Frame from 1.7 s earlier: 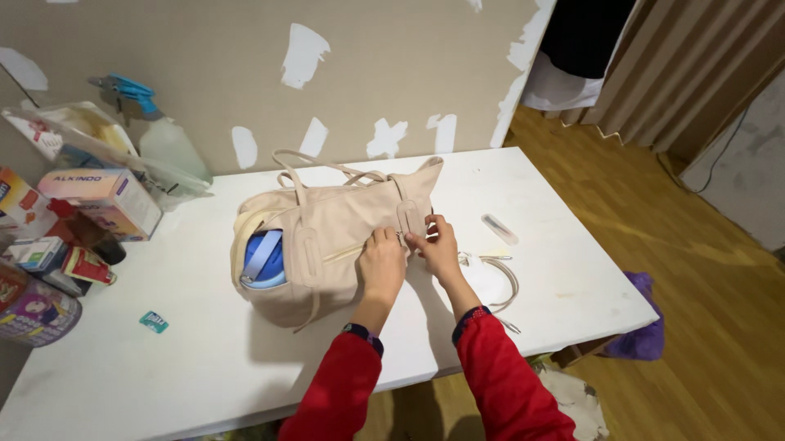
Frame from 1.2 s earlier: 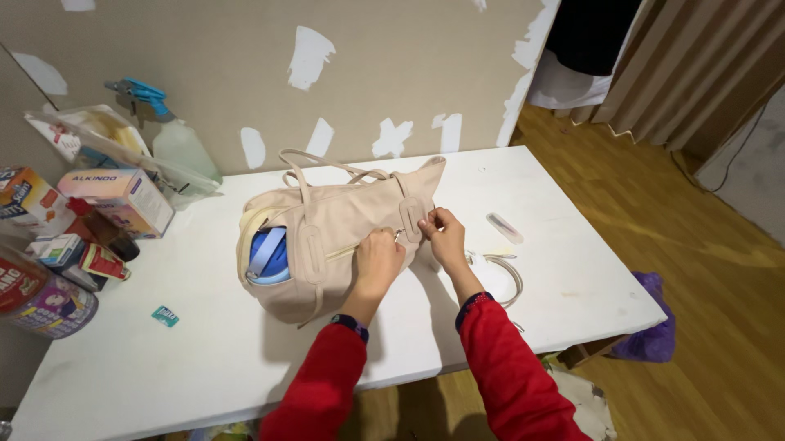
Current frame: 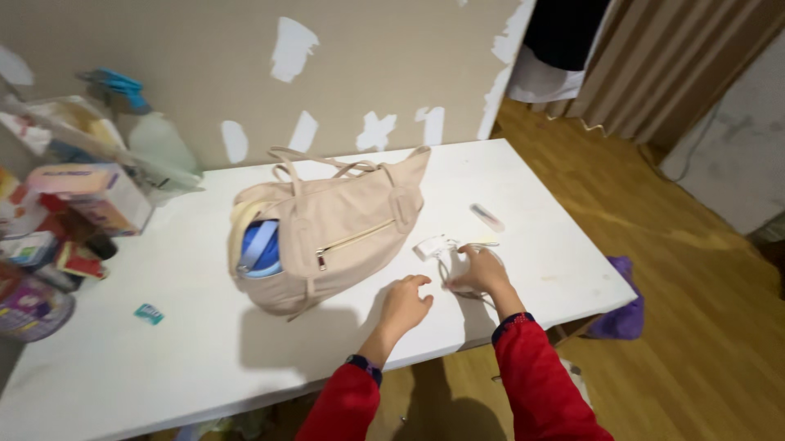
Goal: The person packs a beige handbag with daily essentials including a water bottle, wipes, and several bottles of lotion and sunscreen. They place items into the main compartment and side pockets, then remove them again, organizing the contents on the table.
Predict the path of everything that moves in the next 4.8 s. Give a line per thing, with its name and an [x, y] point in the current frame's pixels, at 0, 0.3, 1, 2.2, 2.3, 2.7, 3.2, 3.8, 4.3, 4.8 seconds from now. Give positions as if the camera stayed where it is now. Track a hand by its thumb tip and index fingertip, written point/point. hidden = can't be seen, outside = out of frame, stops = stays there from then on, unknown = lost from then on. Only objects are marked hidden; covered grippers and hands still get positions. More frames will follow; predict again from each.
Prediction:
coiled white charging cable: [456, 272] [456, 272] [505, 257] [481, 262] [469, 253] [418, 237] [383, 224] [377, 222] [384, 225] [375, 240]
white face mask: [461, 267] [470, 263] [517, 239] [521, 249] stops
left hand: [431, 298]/[430, 281] [460, 299]/[461, 275] [458, 265]/[452, 242] [446, 250]/[446, 241] [444, 241]/[448, 234] [399, 208]/[406, 198] [346, 207]/[356, 195] [375, 207]/[374, 180] [386, 212]/[376, 184] [391, 227]/[362, 200]
right hand: [451, 281]/[461, 252] [468, 266]/[472, 260] [519, 246]/[527, 257] [469, 253]/[473, 223] [460, 243]/[458, 218] [443, 186]/[437, 200] [477, 195]/[473, 198] [405, 258]/[393, 247] [405, 234]/[407, 237] [393, 250]/[396, 246]

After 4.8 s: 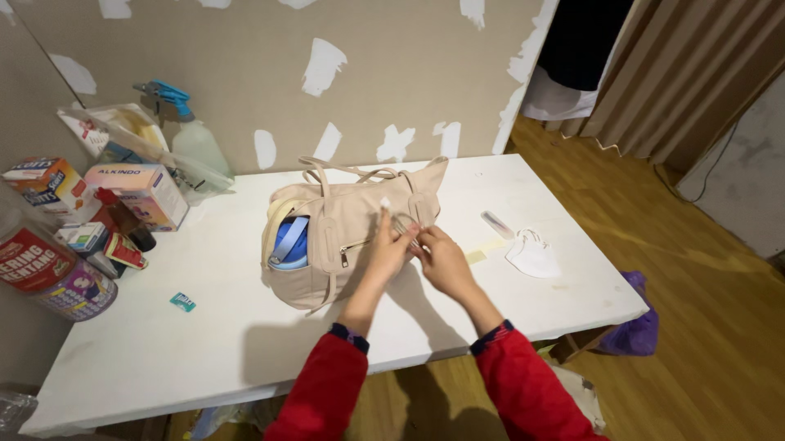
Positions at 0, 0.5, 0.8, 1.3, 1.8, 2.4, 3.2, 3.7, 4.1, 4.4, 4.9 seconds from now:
coiled white charging cable: [405, 230] [412, 243] [394, 221] [382, 221] [371, 219] [373, 246] [378, 242] hidden hidden hidden [392, 230]
left hand: [412, 227]/[386, 202] [399, 229]/[401, 226] [372, 237]/[364, 239] [357, 253]/[353, 249] [360, 260]/[368, 255] [359, 258]/[364, 256] [360, 262]/[363, 254] [370, 252]/[365, 251] [343, 197]/[337, 180] [320, 188]/[319, 182] [354, 210]/[351, 189]
right hand: [414, 249]/[417, 246] [428, 224]/[413, 218] [412, 198]/[404, 202] [397, 196]/[396, 197] [394, 195]/[392, 207] [389, 242]/[379, 240] [398, 237]/[388, 232] [382, 243]/[375, 244] [397, 249]/[393, 244] [387, 238]/[388, 233] [444, 264]/[433, 234]

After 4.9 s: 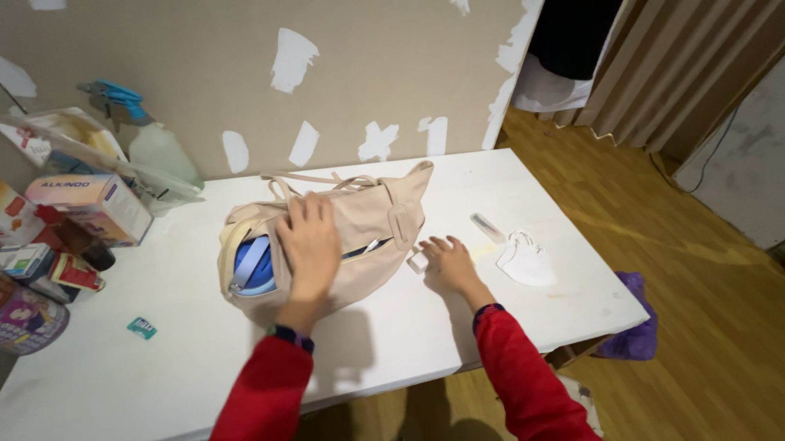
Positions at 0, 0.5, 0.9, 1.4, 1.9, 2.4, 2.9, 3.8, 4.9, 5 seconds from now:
white charger plug: [420, 260] [429, 251] [415, 226] [388, 226] [365, 239] [356, 260] [355, 252] hidden hidden hidden
left hand: [328, 222]/[323, 200] [420, 272]/[410, 248] [396, 235]/[410, 233] [384, 239]/[377, 223] [346, 273]/[342, 266] [347, 270]/[340, 271] [348, 272]/[335, 263] [407, 285]/[404, 268] [440, 260]/[438, 258] [431, 259]/[430, 259]
right hand: [432, 272]/[419, 240] [424, 261]/[429, 242] [431, 226]/[416, 210] [405, 213]/[390, 216] [365, 222]/[380, 222] [360, 258]/[372, 253] [370, 255]/[369, 247] [453, 222]/[449, 225] [482, 243]/[482, 231] [482, 224]/[478, 216]

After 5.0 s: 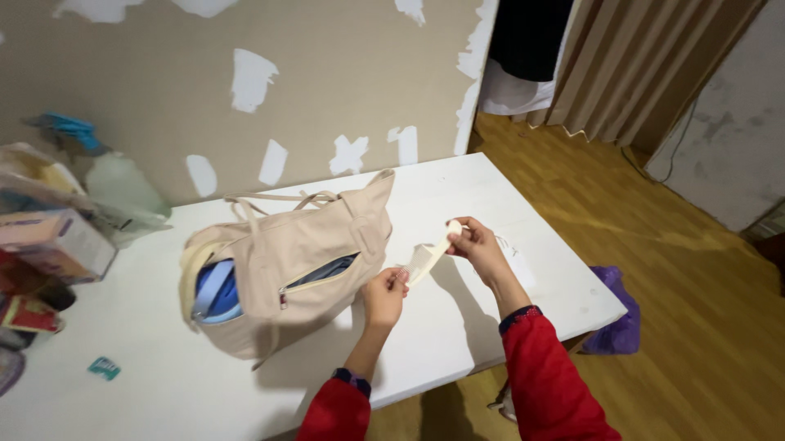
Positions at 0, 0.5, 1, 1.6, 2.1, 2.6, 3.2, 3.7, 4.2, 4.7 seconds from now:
cream plastic comb: [430, 255] [355, 253] [321, 253] hidden hidden hidden hidden hidden hidden hidden
white face mask: [515, 263] [515, 263] [515, 263] [515, 263] [515, 263] [500, 267] [487, 265] [444, 240] [360, 254] [337, 266]
left hand: [405, 275]/[404, 274] [323, 275]/[323, 274] [323, 262]/[326, 254] [316, 249]/[319, 243] [341, 248]/[340, 238] [486, 287]/[469, 266] [483, 269]/[477, 264] [422, 243]/[408, 233] [346, 267]/[328, 240] [315, 272]/[298, 244]
right hand: [452, 235]/[448, 228] [401, 209]/[398, 201] [353, 220]/[349, 211] [338, 274]/[334, 272] [360, 274]/[348, 269] [524, 275]/[530, 258] [498, 293]/[498, 261] [445, 241]/[445, 229] [385, 252]/[390, 252] [353, 256]/[350, 245]

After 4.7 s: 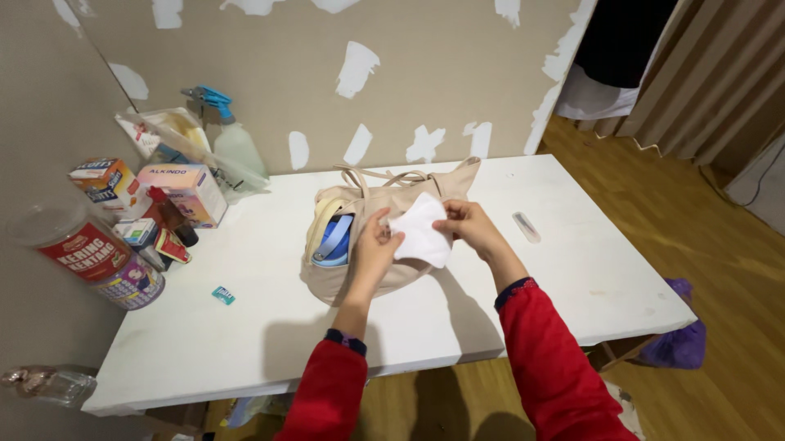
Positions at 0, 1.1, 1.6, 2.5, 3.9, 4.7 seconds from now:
white face mask: [421, 230] [414, 226] [398, 218] [400, 240] hidden hidden
left hand: [402, 233]/[388, 208] [386, 223]/[418, 215] [399, 237]/[397, 232] [390, 255]/[392, 254] [386, 259]/[387, 249] [502, 237]/[506, 220]
right hand: [436, 223]/[432, 214] [413, 220]/[412, 216] [411, 212]/[410, 208] [415, 239]/[406, 231] [404, 244]/[406, 243] [512, 213]/[511, 205]

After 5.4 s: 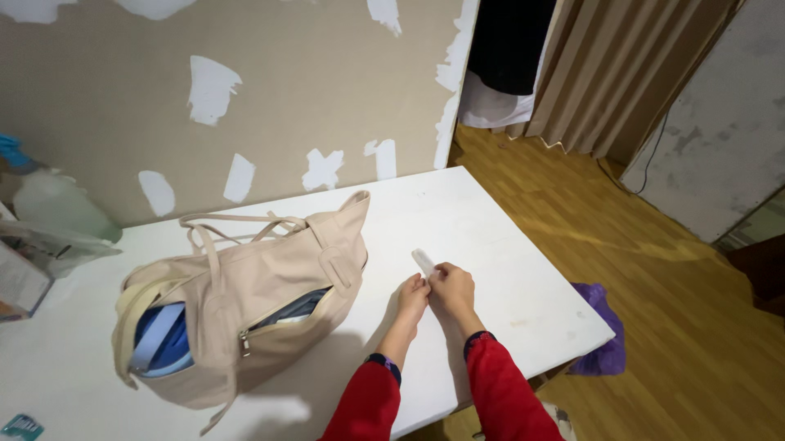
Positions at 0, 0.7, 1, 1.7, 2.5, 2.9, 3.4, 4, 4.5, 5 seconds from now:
small clear plastic case: [424, 265] [368, 266] [308, 270] [293, 308] hidden hidden hidden hidden hidden hidden
left hand: [426, 285]/[419, 274] [317, 320]/[320, 301] [252, 337]/[257, 327] [263, 347]/[265, 344] [231, 356]/[225, 325] [231, 352]/[229, 323] [241, 340]/[232, 310] [226, 349]/[224, 321] [192, 311]/[143, 280] [153, 279]/[136, 265]
right hand: [435, 275]/[437, 267] [397, 270]/[386, 269] [342, 258]/[331, 260] [310, 287]/[304, 285] [280, 329]/[283, 309] [246, 338]/[259, 336] [272, 316]/[284, 316] [348, 269]/[357, 264] [352, 234]/[324, 192] [346, 214]/[347, 213]

